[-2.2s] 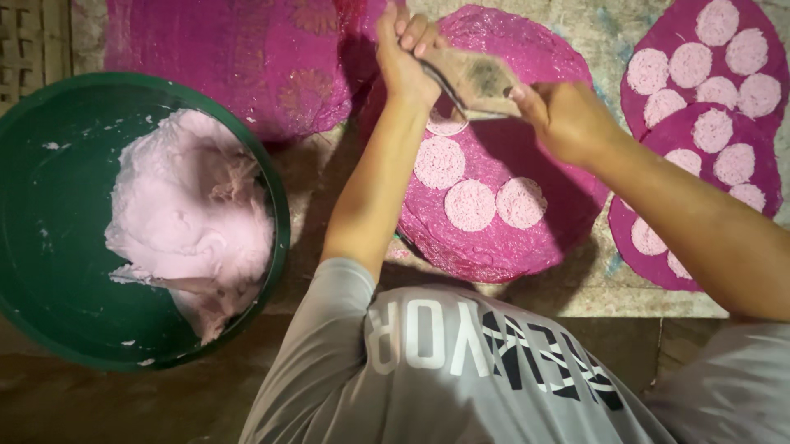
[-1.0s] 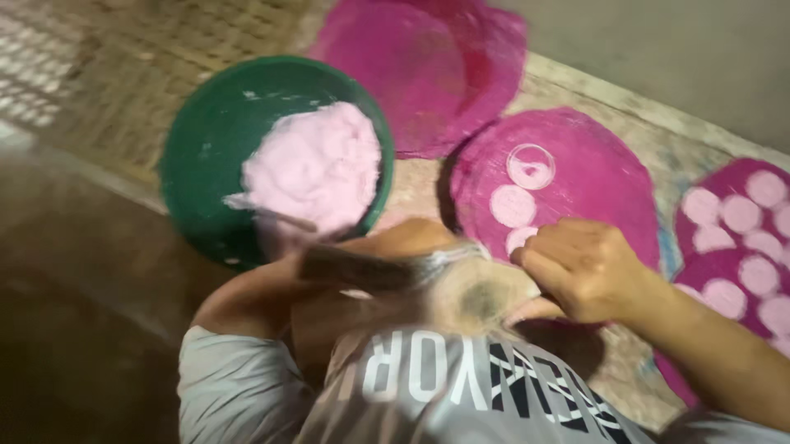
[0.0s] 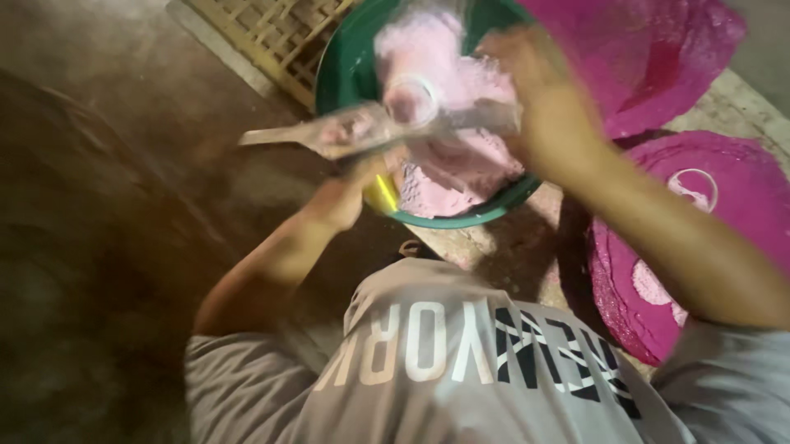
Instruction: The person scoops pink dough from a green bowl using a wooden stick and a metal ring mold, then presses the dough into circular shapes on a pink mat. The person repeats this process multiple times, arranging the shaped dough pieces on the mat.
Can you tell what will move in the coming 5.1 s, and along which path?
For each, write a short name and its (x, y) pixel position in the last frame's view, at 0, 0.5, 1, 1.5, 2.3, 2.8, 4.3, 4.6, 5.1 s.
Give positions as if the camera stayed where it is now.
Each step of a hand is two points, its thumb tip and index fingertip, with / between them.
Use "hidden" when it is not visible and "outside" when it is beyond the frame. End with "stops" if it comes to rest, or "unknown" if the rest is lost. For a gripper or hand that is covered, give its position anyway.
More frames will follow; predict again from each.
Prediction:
wooden dough press with brass nozzle: (364, 127) (325, 115) (427, 145) (414, 103) (348, 75) (592, 239) (727, 330) (786, 311) (766, 284)
wooden-handled spatula: (459, 153) (487, 139) (481, 163) (452, 173) (456, 126) (444, 138) stops
left hand: (390, 166)/(398, 172) (352, 106)/(345, 88) (444, 162)/(450, 128) (411, 106)/(383, 42) (385, 116)/(391, 113) (548, 246)/(564, 242) (771, 183)/outside outside (789, 141)/(776, 182)
right hand: (482, 124)/(482, 78) (531, 150)/(512, 146) (545, 208)/(516, 168) (497, 209)/(481, 184) (517, 146)/(505, 97) (723, 279)/outside (754, 390)/(671, 358) outside/(728, 380) (769, 330)/(724, 316)

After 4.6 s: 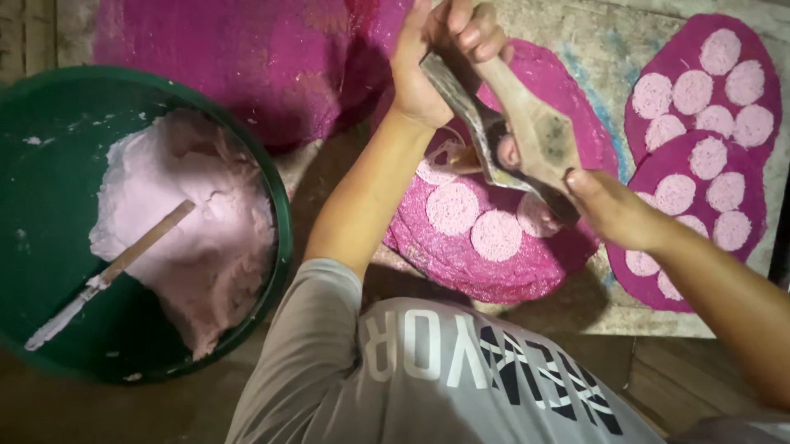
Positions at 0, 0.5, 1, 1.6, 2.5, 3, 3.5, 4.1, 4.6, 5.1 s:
wooden dough press with brass nozzle: (525, 142) (486, 142) (480, 154) (483, 122) (589, 156) (600, 175) (612, 184) (620, 184) (627, 189) (634, 210)
thin ring mold: (438, 158) (438, 158) (438, 158) (438, 158) (438, 158) (438, 158) (428, 149) (425, 148) (447, 120) (428, 113)
round pink mat stack: (496, 173) (496, 173) (496, 173) (496, 173) (496, 173) (496, 173) (496, 173) (496, 173) (496, 173) (478, 172)
left hand: outside/(448, 40) outside/(411, 47) (364, 25)/(397, 67) outside/(419, 16) (413, 175)/(400, 150) (422, 157)/(417, 156) (402, 138)/(410, 134) (405, 178)/(422, 94) (436, 156)/(444, 62) (385, 128)/(373, 100)
right hand: (577, 174)/(554, 201) (519, 177)/(499, 171) (517, 179)/(508, 200) (519, 153)/(506, 164) (587, 208)/(563, 166) (599, 230)/(576, 179) (609, 234)/(579, 195) (614, 238)/(584, 199) (621, 238)/(594, 198) (625, 257)/(598, 217)

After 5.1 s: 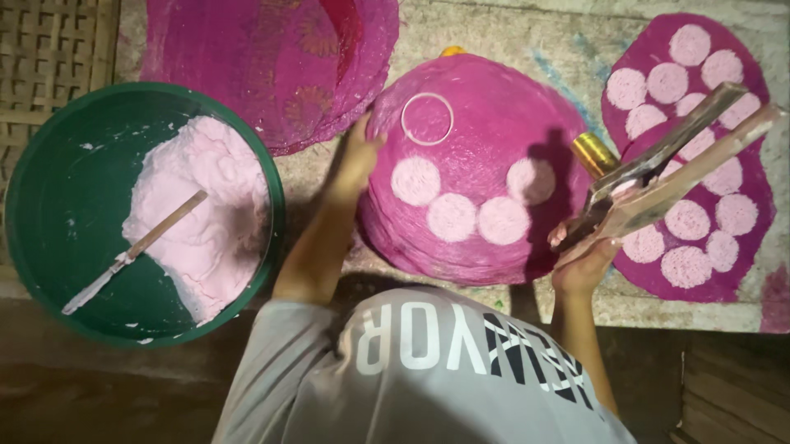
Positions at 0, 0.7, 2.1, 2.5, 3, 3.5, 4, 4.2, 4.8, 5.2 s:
wooden dough press with brass nozzle: (630, 197) (595, 177) (440, 141) (431, 125) (453, 120) (359, 196) outside outside outside (20, 343)
wooden-handled spatula: (135, 252) (135, 252) (135, 252) (135, 252) (135, 252) (135, 252) (135, 252) (135, 252) (130, 269) (154, 226)
thin ring mold: (427, 118) (413, 150) stops
left hand: (387, 134)/(375, 109) (409, 183)/(419, 169) (333, 84)/(361, 105) (326, 57)/(354, 81) (360, 64)/(382, 78) (350, 176)/(364, 145) (192, 352)/(227, 308) (119, 436)/(160, 388) (22, 350)/(14, 351) (52, 321)/(53, 324)
right hand: (623, 243)/(596, 208) (599, 232)/(583, 184) (478, 139)/(494, 174) (466, 131)/(478, 151) (490, 124)/(507, 147) (423, 246)/(454, 187) outside/(376, 405) outside/(320, 415) (114, 278)/(97, 277) (143, 250)/(124, 245)

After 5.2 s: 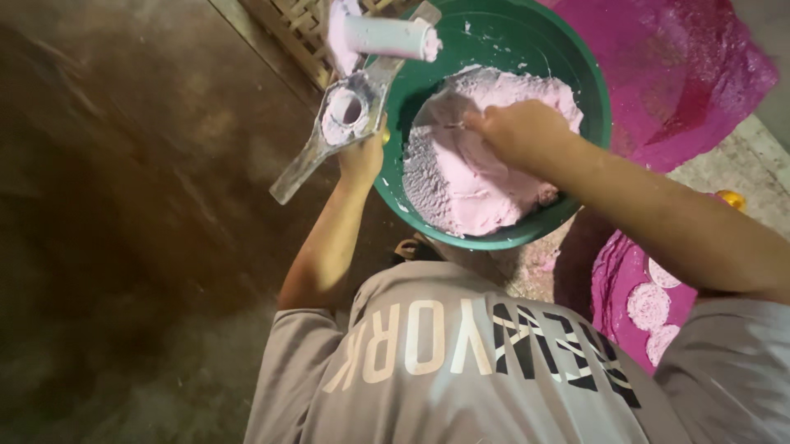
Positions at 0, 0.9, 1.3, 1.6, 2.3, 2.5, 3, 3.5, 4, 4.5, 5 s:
wooden dough press with brass nozzle: (352, 105) (455, 154) (471, 173) (492, 163) (478, 152) (447, 110) (468, 98) (411, 29) (652, 289) (693, 353) (747, 330)
wooden-handled spatula: (463, 125) (561, 187) (520, 191) (515, 182) (528, 169) (541, 128) (515, 115) (470, 159) (442, 175) stops
left hand: (383, 115)/(380, 117) (477, 157)/(475, 103) (487, 187)/(506, 151) (510, 184)/(523, 137) (495, 172)/(505, 112) (481, 119)/(477, 64) (478, 94)/(471, 21) (442, 69)/(443, 56) (598, 281)/(610, 278) (677, 359)/(671, 361) (782, 194)/outside
right hand: (490, 142)/(478, 125) (626, 217)/(602, 195) (575, 219)/(574, 205) (582, 212)/(579, 193) (593, 214)/(594, 204) (611, 195)/(616, 158) (543, 163)/(543, 131) (506, 187)/(501, 151) outside (755, 419)/(785, 366) (759, 380)/(691, 373)

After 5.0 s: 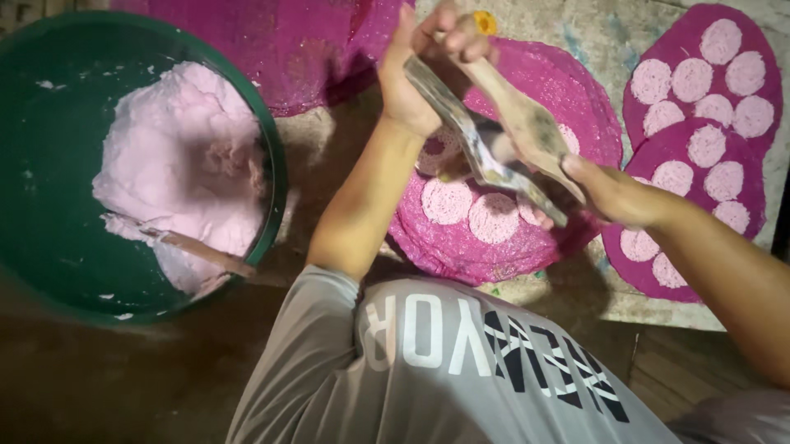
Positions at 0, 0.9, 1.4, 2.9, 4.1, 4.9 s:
wooden dough press with brass nozzle: (512, 142) (504, 114) (570, 117) (657, 201) (525, 140) (526, 138)
thin ring mold: (433, 148) (433, 148) (441, 136) (499, 148) stops
left hand: (394, 7)/(441, 41) (412, 70)/(429, 74) (408, 160)/(422, 130) (480, 178)/(512, 100) (448, 45)/(465, 71) (461, 41)/(475, 66)
right hand: (569, 163)/(537, 187) (548, 144)/(519, 170) (604, 173)/(546, 149) (648, 262)/(605, 215) (563, 157)/(553, 198) (565, 153)/(564, 196)

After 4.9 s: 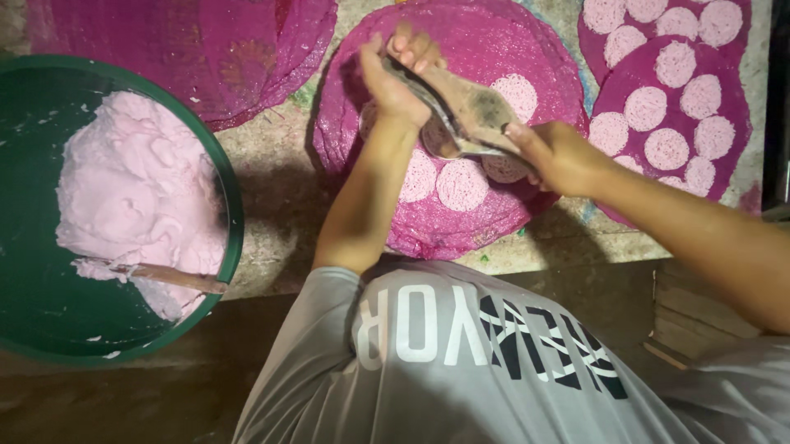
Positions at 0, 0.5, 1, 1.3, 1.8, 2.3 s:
wooden dough press with brass nozzle: (469, 117) (476, 95) (492, 86) (559, 91) (612, 150) (621, 159)
left hand: (377, 27)/(398, 51) (380, 5)/(401, 28) (439, 92)/(446, 98) (413, 131)/(429, 95) (420, 162)/(438, 91) (438, 161)/(442, 65)
right hand: (511, 125)/(524, 168) (511, 110)/(519, 140) (529, 111)/(525, 138) (583, 137)/(546, 154) (618, 198)/(574, 177) (631, 206)/(577, 186)

